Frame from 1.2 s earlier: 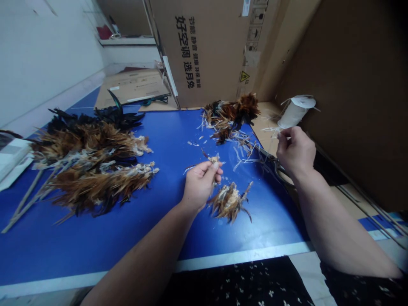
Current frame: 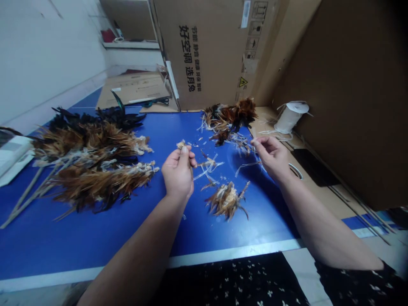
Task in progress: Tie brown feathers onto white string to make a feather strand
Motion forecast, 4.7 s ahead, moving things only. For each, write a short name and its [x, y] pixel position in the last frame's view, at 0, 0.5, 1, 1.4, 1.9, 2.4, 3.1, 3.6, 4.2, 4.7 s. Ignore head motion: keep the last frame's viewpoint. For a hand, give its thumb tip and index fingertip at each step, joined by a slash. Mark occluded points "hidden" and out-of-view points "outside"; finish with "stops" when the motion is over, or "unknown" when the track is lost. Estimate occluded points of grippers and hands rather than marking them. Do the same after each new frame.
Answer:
small bunch of brown feathers: [183, 147] [181, 146] [191, 148] [193, 150] [205, 155] [212, 160] [180, 145] [176, 142] [184, 145] [214, 161]
piece of white string: [207, 173] [207, 173] [239, 165] [219, 164] [236, 160] [229, 162] [205, 170] [222, 150] [235, 153] hidden
left hand: [190, 145]/[191, 149] [188, 145]/[189, 148] [197, 148]/[198, 151] [199, 150]/[200, 152] [210, 155]/[213, 156] [218, 160]/[218, 165] [187, 142]/[189, 147] [182, 140]/[184, 146] [189, 143]/[191, 147] [220, 162]/[220, 168]
right hand: [254, 142]/[255, 144] [228, 168]/[219, 161] [243, 154]/[237, 154] [224, 166]/[220, 167] [238, 154]/[238, 157] [232, 162]/[233, 166] [215, 168]/[211, 167] [227, 149]/[225, 149] [214, 165]/[214, 167] [223, 165]/[222, 163]

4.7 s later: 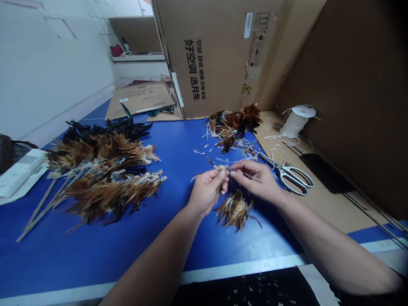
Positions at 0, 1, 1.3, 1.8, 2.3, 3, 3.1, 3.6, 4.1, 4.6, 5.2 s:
small bunch of brown feathers: [222, 171] [226, 175] [227, 176] [227, 176] [222, 173] [233, 178] [235, 179] [232, 179] [230, 178] [227, 180] [229, 175]
left hand: [229, 172]/[228, 178] [232, 175]/[232, 182] [233, 176]/[232, 182] [232, 176]/[231, 184] [229, 172]/[228, 176] [235, 177]/[224, 166] [238, 179]/[226, 167] [235, 178]/[228, 171] [232, 176]/[224, 175] [230, 177]/[223, 179] [230, 174]/[223, 176]
right hand: [232, 175]/[231, 172] [235, 174]/[235, 177] [234, 174]/[232, 175] [234, 175]/[226, 171] [239, 185]/[232, 171] [233, 169]/[232, 171] [231, 174]/[229, 175] [233, 177]/[231, 185] [231, 177]/[231, 185] [234, 181]/[229, 184] [232, 174]/[231, 178]

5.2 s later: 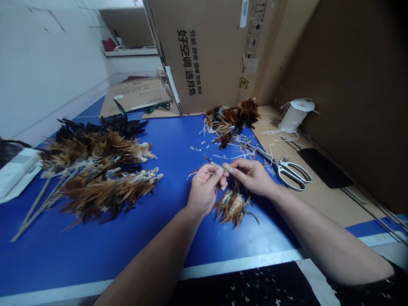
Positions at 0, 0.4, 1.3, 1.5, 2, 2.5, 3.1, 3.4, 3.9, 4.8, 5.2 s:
small bunch of brown feathers: [225, 171] [221, 169] [229, 183] [229, 184] [229, 184] [231, 185] [231, 190] [233, 188] [236, 192] [231, 186] [230, 179]
left hand: [225, 170]/[219, 172] [218, 167]/[214, 170] [224, 172]/[225, 173] [223, 171]/[224, 171] [227, 171]/[222, 172] [231, 175]/[227, 174] [234, 186]/[232, 185] [234, 181]/[232, 182] [237, 184]/[233, 186] [229, 180]/[224, 179] [226, 178]/[227, 181]
right hand: [228, 170]/[227, 174] [223, 176]/[220, 176] [225, 169]/[230, 173] [225, 168]/[231, 173] [231, 174]/[229, 178] [236, 175]/[233, 178] [232, 185]/[228, 187] [238, 174]/[230, 176] [235, 180]/[233, 184] [235, 175]/[226, 172] [229, 172]/[230, 174]

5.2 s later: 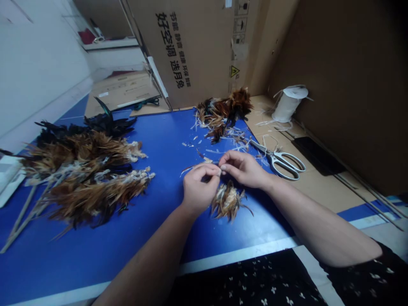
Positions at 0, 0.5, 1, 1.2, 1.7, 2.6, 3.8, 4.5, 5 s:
small bunch of brown feathers: [222, 173] [221, 171] [219, 173] [218, 173] [219, 181] [222, 169] [221, 190] [210, 168] [217, 170]
left hand: [219, 173]/[219, 176] [216, 173]/[221, 173] [217, 173]/[219, 173] [213, 171]/[214, 173] [220, 169]/[216, 171] [221, 167]/[213, 158] [223, 193]/[220, 195] [215, 170]/[209, 173] [224, 168]/[221, 173]
right hand: [221, 167]/[222, 168] [220, 167]/[217, 166] [222, 168]/[221, 169] [224, 168]/[221, 166] [223, 171]/[225, 173] [225, 165]/[226, 167] [235, 184]/[230, 183] [240, 177]/[234, 178] [239, 179]/[238, 181]

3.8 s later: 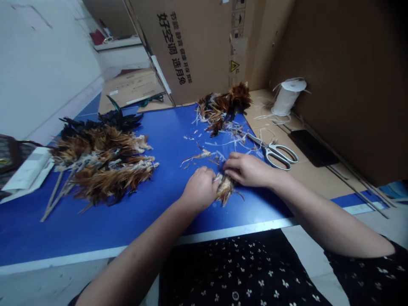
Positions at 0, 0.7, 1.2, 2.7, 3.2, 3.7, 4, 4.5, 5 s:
small bunch of brown feathers: [217, 178] [205, 157] [213, 160] [208, 159] [206, 156] [205, 155] [203, 154] [206, 155] [210, 158]
fan-shaped clump of brown feathers: [224, 189] [224, 188] [224, 188] [224, 188] [223, 176] stops
left hand: [218, 180]/[216, 182] [209, 158]/[205, 161] [218, 158]/[216, 163] [212, 156]/[214, 159] [208, 154]/[211, 158] [207, 153]/[210, 156] [205, 153]/[208, 155] [208, 155]/[212, 157] [212, 156]/[215, 159]
right hand: [228, 172]/[225, 172] [234, 166]/[228, 167] [233, 169]/[232, 171] [233, 179]/[223, 173] [231, 171]/[233, 176] [228, 169]/[223, 168] [233, 163]/[228, 161] [232, 170]/[229, 173] [230, 173]/[232, 173]

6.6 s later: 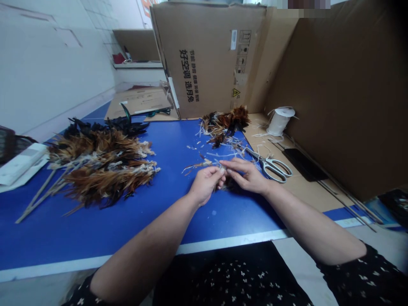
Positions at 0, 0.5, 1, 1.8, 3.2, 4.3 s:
small bunch of brown feathers: [221, 172] [216, 168] [210, 165] [218, 171] [210, 164] [215, 166]
left hand: [227, 170]/[224, 177] [221, 165]/[221, 169] [214, 160]/[215, 164] [224, 167]/[223, 172] [213, 163]/[216, 163] [221, 163]/[218, 168]
right hand: [230, 172]/[220, 162] [246, 165]/[245, 166] [247, 178]/[246, 178] unknown

